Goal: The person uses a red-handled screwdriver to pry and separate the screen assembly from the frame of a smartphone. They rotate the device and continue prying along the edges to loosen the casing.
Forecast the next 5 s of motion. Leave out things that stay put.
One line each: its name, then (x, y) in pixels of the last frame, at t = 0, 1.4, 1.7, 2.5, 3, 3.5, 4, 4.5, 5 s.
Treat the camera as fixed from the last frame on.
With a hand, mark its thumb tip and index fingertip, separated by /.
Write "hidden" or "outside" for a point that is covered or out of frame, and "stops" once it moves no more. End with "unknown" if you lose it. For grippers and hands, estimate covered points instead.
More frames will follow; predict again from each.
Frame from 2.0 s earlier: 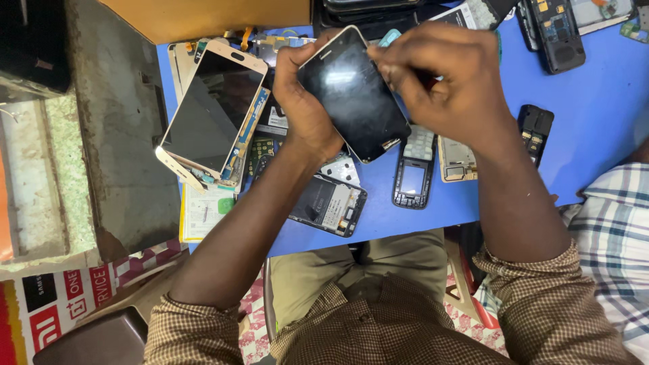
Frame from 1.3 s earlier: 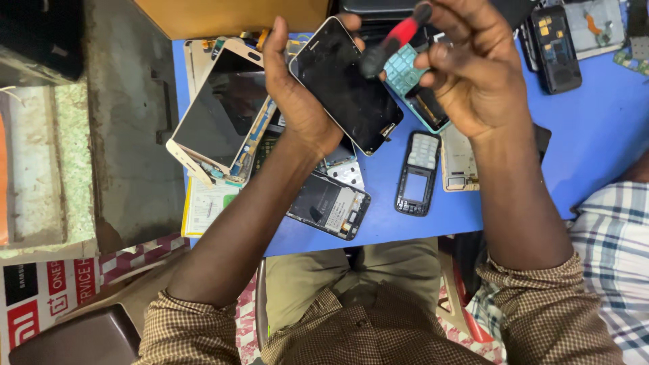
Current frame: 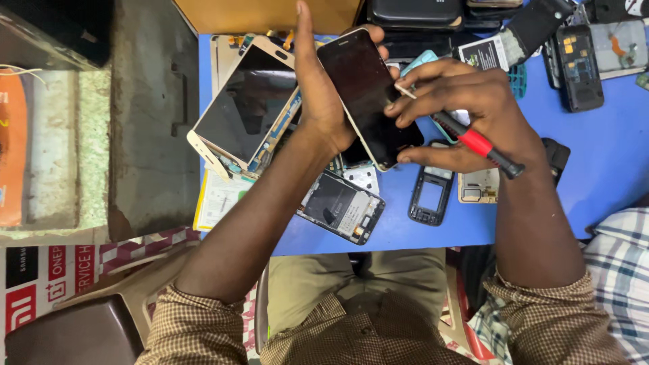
black-screen smartphone with white frame: (369, 98) (361, 59) (350, 61) (348, 61) (339, 62) (348, 65) (413, 10) (410, 18) (397, 41)
red and black screwdriver: (469, 138) (539, 81) (487, 112) (436, 132) (433, 151) (422, 165) (517, 122) (517, 117) (506, 117)
left hand: (291, 10)/(374, 36) (341, 32)/(381, 11) (332, 26)/(379, 22) (308, 28)/(371, 27) (284, 8)/(363, 24) (282, 6)/(372, 20) (434, 98)/outside (433, 102)/outside (426, 109)/outside
right hand: (400, 160)/(406, 122) (518, 28)/(491, 27) (427, 107)/(444, 104) (377, 135)/(395, 123) (374, 169)/(392, 148) (374, 154)/(384, 140) (442, 114)/(475, 94) (440, 113)/(470, 99) (431, 124)/(460, 106)

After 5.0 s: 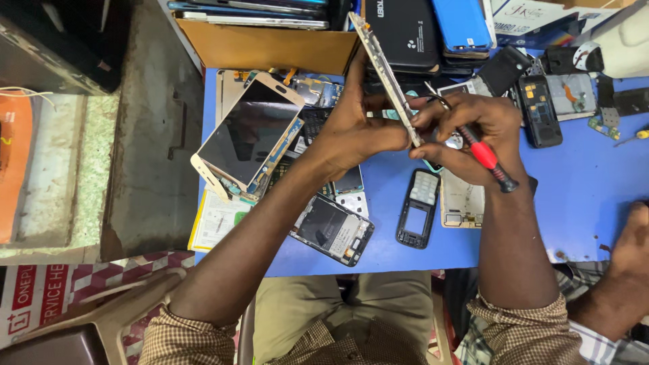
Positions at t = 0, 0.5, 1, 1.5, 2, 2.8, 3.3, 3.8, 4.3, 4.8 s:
black-screen smartphone with white frame: (386, 80) (394, 86) (400, 82) (399, 73) (401, 94) (400, 127) stops
red and black screwdriver: (478, 148) (476, 155) (479, 149) (485, 138) (503, 113) (481, 154) (477, 153) (479, 149) (478, 149) (474, 153)
left hand: (411, 138)/(371, 44) (405, 135)/(378, 60) (408, 130)/(377, 51) (425, 124)/(377, 53) (405, 145)/(368, 75) (400, 169)/(374, 112) (402, 166)/(372, 115) (402, 164)/(372, 112) (405, 159)/(370, 112) (408, 156)/(373, 108)
right hand: (415, 152)/(440, 138) (411, 160)/(438, 141) (418, 153)/(446, 139) (435, 142)/(457, 125) (466, 114)/(465, 96) (446, 151)/(451, 144) (445, 148)/(447, 144) (445, 143)/(449, 139) (447, 140)/(448, 137) (441, 133)/(440, 132)

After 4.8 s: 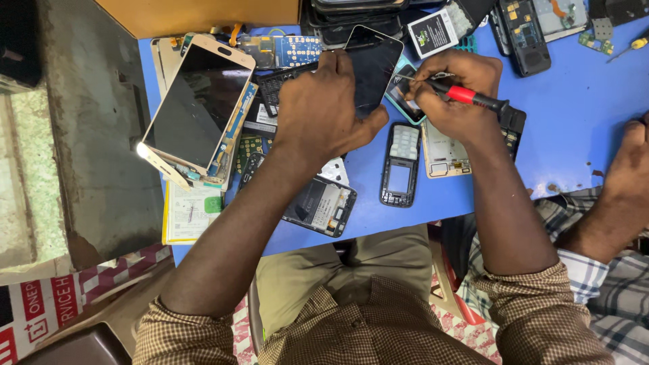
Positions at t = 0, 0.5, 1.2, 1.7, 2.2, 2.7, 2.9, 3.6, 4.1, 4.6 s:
black-screen smartphone with white frame: (369, 71) (367, 69) (368, 69) (369, 66) (371, 66) (371, 70) (372, 71) (371, 73) (379, 74) (329, 91)
red and black screwdriver: (454, 92) (442, 102) (435, 109) (420, 125) (440, 115) (454, 104) (454, 104) (440, 104) (472, 88) (403, 70)
left hand: (381, 108)/(333, 57) (380, 106)/(332, 57) (380, 106)/(333, 63) (383, 107)/(335, 63) (382, 106)/(333, 60) (383, 105)/(334, 60) (382, 108)/(334, 59) (380, 108)/(336, 66) (381, 117)/(343, 58) (319, 140)/(298, 72)
right hand: (414, 74)/(413, 73) (412, 86)/(418, 80) (404, 84)/(414, 82) (400, 100)/(404, 100) (407, 104)/(410, 100) (413, 94)/(427, 96) (411, 92)/(422, 94) (403, 82)/(411, 84) (439, 66)/(441, 52) (342, 87)/(365, 30)

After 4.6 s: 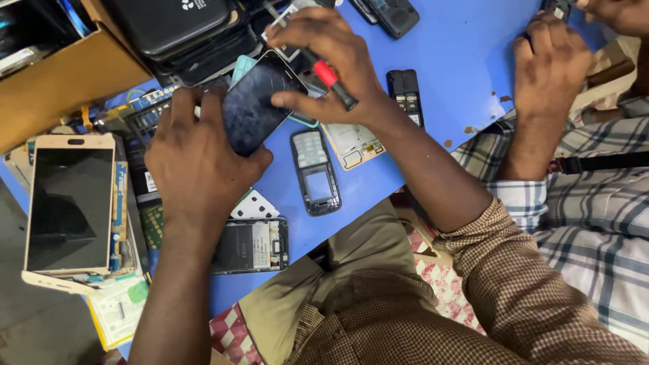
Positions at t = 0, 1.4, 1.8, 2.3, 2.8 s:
black-screen smartphone with white frame: (256, 104) (328, 88) (327, 90) (338, 97) (332, 102)
red and black screwdriver: (321, 69) (391, 78) (398, 70) (405, 65) (397, 65)
left hand: (264, 152)/(222, 92) (297, 79)/(314, 53) (296, 85)/(319, 60) (323, 120)/(335, 64) (372, 129)/(338, 75)
right hand: (265, 99)/(268, 38) (348, 82)/(344, 65) (349, 82)/(349, 69) (355, 75)/(360, 64) (339, 82)/(344, 70)

